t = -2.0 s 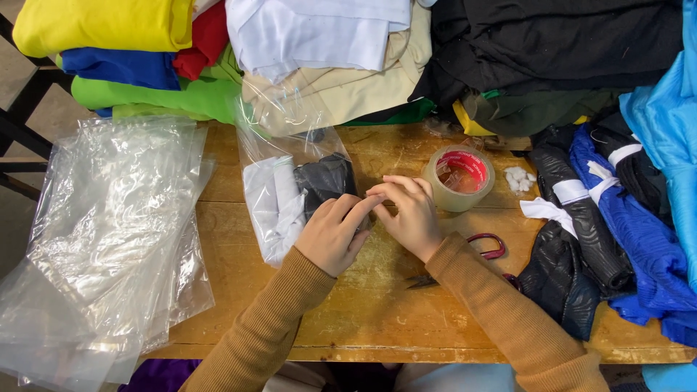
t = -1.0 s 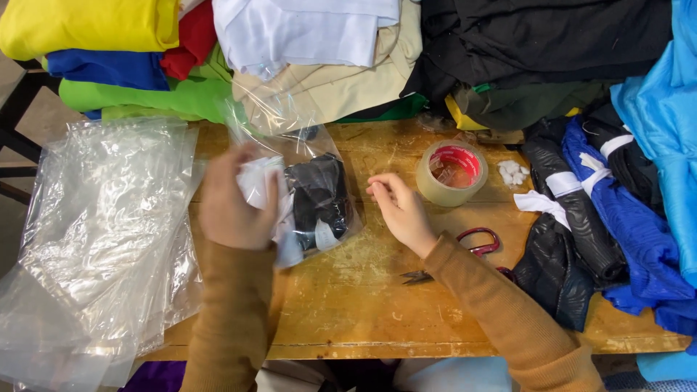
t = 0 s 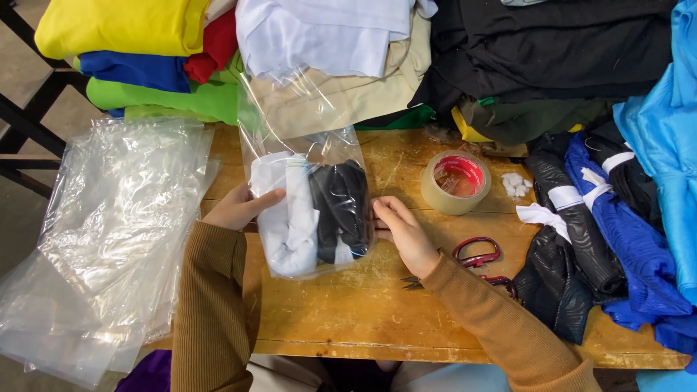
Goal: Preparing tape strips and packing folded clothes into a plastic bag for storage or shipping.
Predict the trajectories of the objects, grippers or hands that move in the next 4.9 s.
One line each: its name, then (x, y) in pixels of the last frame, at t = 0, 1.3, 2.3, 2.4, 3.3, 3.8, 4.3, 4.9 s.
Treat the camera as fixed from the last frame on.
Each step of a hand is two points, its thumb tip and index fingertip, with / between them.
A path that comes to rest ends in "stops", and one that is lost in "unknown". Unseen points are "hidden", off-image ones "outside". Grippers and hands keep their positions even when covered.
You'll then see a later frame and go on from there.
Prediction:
clear plastic bag with white and black rolled clothes: (306, 191) (381, 186) (365, 199) (365, 198) (369, 191) (365, 188) (363, 196) (356, 193)
red-handled scissors: (470, 265) (470, 265) (470, 265) (470, 265) (470, 265) (470, 265) (470, 265) (448, 276)
left hand: (295, 191)/(277, 191) (312, 170)/(323, 173) (321, 204)/(329, 168) (316, 219)/(318, 158) (331, 190)/(325, 177) (316, 190)/(339, 174) (305, 204)/(337, 180) (294, 184)/(326, 166)
right hand: (376, 203)/(367, 208) (447, 175)/(413, 191) (429, 175)/(409, 175) (429, 175)/(414, 164) (449, 187)/(429, 211) (437, 196)/(405, 200) (438, 187)/(406, 180) (446, 289)/(436, 274)

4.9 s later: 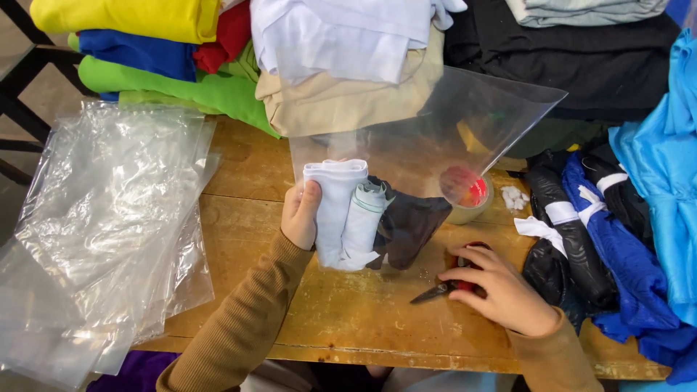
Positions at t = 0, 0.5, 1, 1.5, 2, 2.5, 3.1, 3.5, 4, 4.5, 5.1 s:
clear plastic bag with white and black rolled clothes: (379, 194) (372, 194) (373, 189) (374, 194) (392, 193) (371, 189) (380, 201) (377, 197) (389, 203) (386, 201) (378, 239)
red-handled scissors: (461, 281) (504, 242) stops
left hand: (314, 181)/(343, 165) (293, 167)/(326, 160) (317, 189)/(336, 168) (313, 245)/(344, 176) (357, 256)/(355, 187) (276, 175)/(292, 160) (313, 188)/(313, 153) (304, 192)/(299, 157) (348, 239)/(343, 170) (341, 219)/(328, 166) (334, 196)/(331, 193)
right hand: (451, 295)/(440, 279) (449, 263)/(452, 218) (428, 233)/(443, 193) (422, 207)/(438, 166) (418, 157)/(420, 144) (440, 156)/(429, 162) (457, 189)/(460, 199) (466, 195)/(482, 174) (439, 224)/(442, 184) (443, 213)/(450, 187) (434, 209)/(431, 200)

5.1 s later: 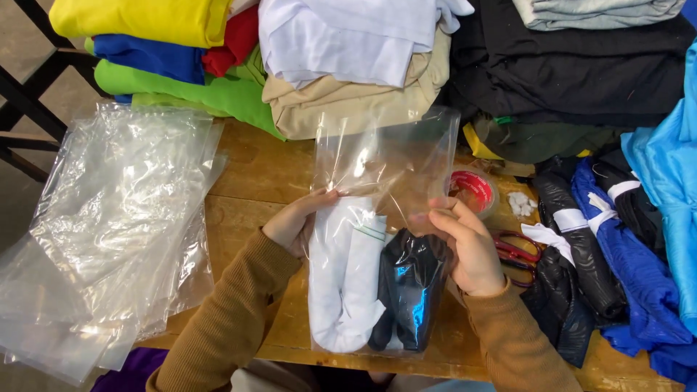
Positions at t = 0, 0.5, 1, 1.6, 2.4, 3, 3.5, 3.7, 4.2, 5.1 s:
clear plastic bag with white and black rolled clothes: (378, 242) (378, 254) (373, 261) (372, 278) stops
left hand: (335, 198)/(333, 195) (330, 205)/(343, 195) (331, 216)/(334, 210) (337, 237)/(337, 224) (372, 242)/(371, 199) (367, 240)/(367, 206) (367, 240)/(370, 208) (365, 240)/(369, 207) (366, 236)/(370, 197) (362, 233)/(370, 187)
right hand: (434, 213)/(432, 204) (417, 218)/(414, 203) (411, 223)/(408, 210) (406, 243)/(406, 233) (411, 235)/(415, 217) (409, 219)/(405, 204) (413, 216)/(399, 194) (414, 221)/(392, 205) (411, 218)/(400, 193) (407, 233)/(377, 216)

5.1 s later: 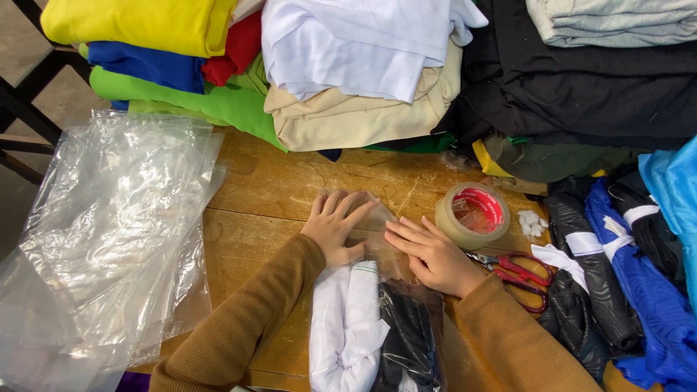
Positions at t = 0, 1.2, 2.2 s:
right hand: (413, 253)/(382, 234) (396, 254)/(386, 236) (415, 253)/(425, 256)

